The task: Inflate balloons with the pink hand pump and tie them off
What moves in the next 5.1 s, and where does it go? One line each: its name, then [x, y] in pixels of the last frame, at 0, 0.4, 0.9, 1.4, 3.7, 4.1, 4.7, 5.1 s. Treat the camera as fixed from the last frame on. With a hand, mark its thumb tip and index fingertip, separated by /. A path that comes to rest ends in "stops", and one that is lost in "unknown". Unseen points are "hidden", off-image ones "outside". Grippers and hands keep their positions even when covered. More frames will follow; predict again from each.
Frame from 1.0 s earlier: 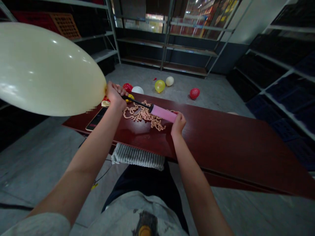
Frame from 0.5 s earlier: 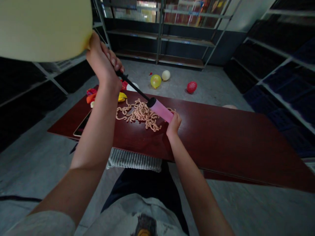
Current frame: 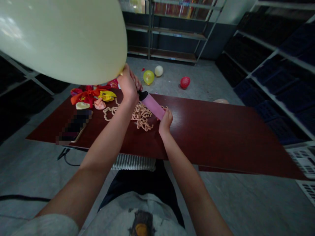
cream balloon: [66, 38] outside hidden [0, 13] [160, 70] [157, 75] [166, 69] [174, 70]
pink hand pump: [151, 104] [139, 111] [140, 115] [141, 115] [151, 130] stops
left hand: [127, 65]/[133, 76] [78, 67]/[89, 81] [13, 36]/[45, 65] [124, 78]/[130, 79] [147, 103]/[148, 106] [148, 105]/[148, 108] [152, 98]/[151, 97] [145, 112]/[143, 109]
right hand: [168, 109]/[161, 109] [162, 109]/[155, 110] [164, 109]/[158, 109] [149, 115]/[150, 112] [154, 102]/[149, 98] [153, 104]/[151, 103] unknown

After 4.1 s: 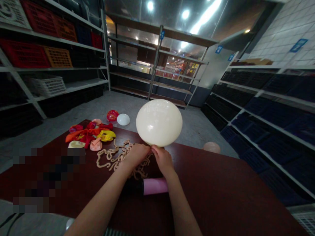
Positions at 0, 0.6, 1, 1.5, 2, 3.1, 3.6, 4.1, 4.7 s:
cream balloon: [159, 123] [168, 122] [174, 123] [175, 124] [168, 124] [154, 124] [160, 125] [162, 126] [165, 127]
short beige string: hidden hidden hidden [147, 146] [150, 144] [153, 151] [155, 149] [157, 144] [153, 149]
left hand: [147, 149]/[147, 152] [153, 145]/[152, 143] [143, 156]/[142, 153] [150, 145]/[149, 146] [153, 142]/[150, 135] [155, 147]/[160, 146] [155, 145]/[157, 144] [153, 140]/[152, 138] [157, 143]/[157, 141]

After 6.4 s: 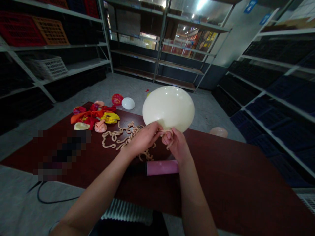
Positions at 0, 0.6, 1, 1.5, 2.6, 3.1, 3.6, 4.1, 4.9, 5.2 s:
short beige string: [168, 136] [158, 131] [165, 134] [159, 132] [164, 130] [162, 130] [161, 132] [165, 132] [160, 132] [162, 132]
left hand: [162, 132]/[162, 131] [154, 121]/[153, 124] [161, 126]/[158, 129] [163, 127]/[160, 126] [161, 128]/[165, 126] [159, 128]/[161, 128] [159, 126]/[159, 127] [162, 128]/[164, 126] [159, 124]/[157, 128] [160, 125]/[157, 129]
right hand: [172, 127]/[169, 138] [158, 135]/[157, 131] [163, 130]/[160, 129] [157, 134]/[157, 134] [164, 131]/[163, 128] [166, 132]/[162, 129] [163, 131]/[160, 129] [164, 128]/[164, 127] [161, 129]/[160, 130] [163, 129]/[162, 130]

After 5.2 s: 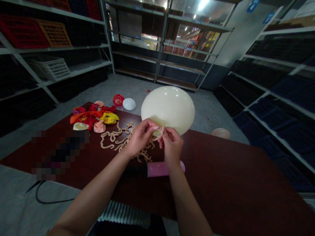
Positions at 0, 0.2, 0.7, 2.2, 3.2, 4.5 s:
cream balloon: [168, 109] [170, 110] [173, 108] [173, 108] [166, 99] [59, 97]
short beige string: [160, 133] [159, 134] [160, 133] [154, 134] [153, 127] hidden
left hand: [158, 126]/[156, 130] [159, 127]/[155, 130] [161, 130]/[161, 125] [153, 120]/[154, 124] [147, 117]/[150, 122] [108, 131]/[112, 124]
right hand: [162, 129]/[160, 130] [162, 129]/[159, 130] [160, 130]/[158, 130] [158, 132]/[154, 133] [158, 133]/[156, 129] [153, 141]/[150, 139]

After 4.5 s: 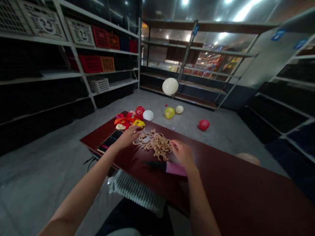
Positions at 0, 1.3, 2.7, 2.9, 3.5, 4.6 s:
pink hand pump: [172, 168] [148, 151] [165, 152] [167, 156] [163, 158] [159, 164]
peach balloon: hidden hidden [154, 137] [157, 144] [152, 142] [134, 129]
left hand: [142, 132]/[143, 128] [134, 112]/[134, 109] [152, 133]/[153, 137] [156, 141]/[153, 145] [155, 142]/[153, 137] [141, 131]/[141, 130]
right hand: [172, 144]/[169, 143] [149, 138]/[144, 144] [171, 141]/[157, 143] [175, 143]/[159, 146] [168, 144]/[155, 148] [161, 147]/[148, 152]

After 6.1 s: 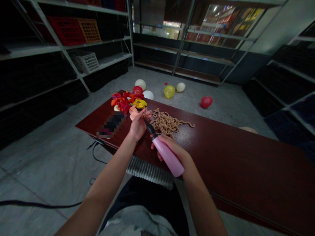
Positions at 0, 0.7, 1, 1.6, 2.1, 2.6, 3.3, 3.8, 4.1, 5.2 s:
pink hand pump: [163, 151] [164, 151] [165, 149] [166, 149] [168, 148] [165, 146] [168, 116] [186, 115] [187, 114] [172, 114]
peach balloon: [134, 112] [139, 116] [143, 116] [146, 116] [150, 115] [146, 115] [143, 95] [134, 93] [134, 93] [138, 95]
left hand: [144, 112]/[146, 109] [150, 113]/[151, 110] [152, 114]/[155, 112] [152, 112]/[159, 114] [156, 115]/[162, 120] [153, 111]/[156, 114] [152, 84]/[155, 94] [143, 87]/[150, 90] [137, 84]/[146, 93] [145, 89]/[152, 100]
right hand: [159, 136]/[153, 137] [159, 134]/[154, 140] [162, 133]/[154, 135] [163, 133]/[155, 136] [167, 131]/[156, 138] [161, 133]/[155, 141] [168, 126]/[171, 111] [193, 121]/[197, 113] [192, 119]/[197, 115] [179, 121]/[183, 115]

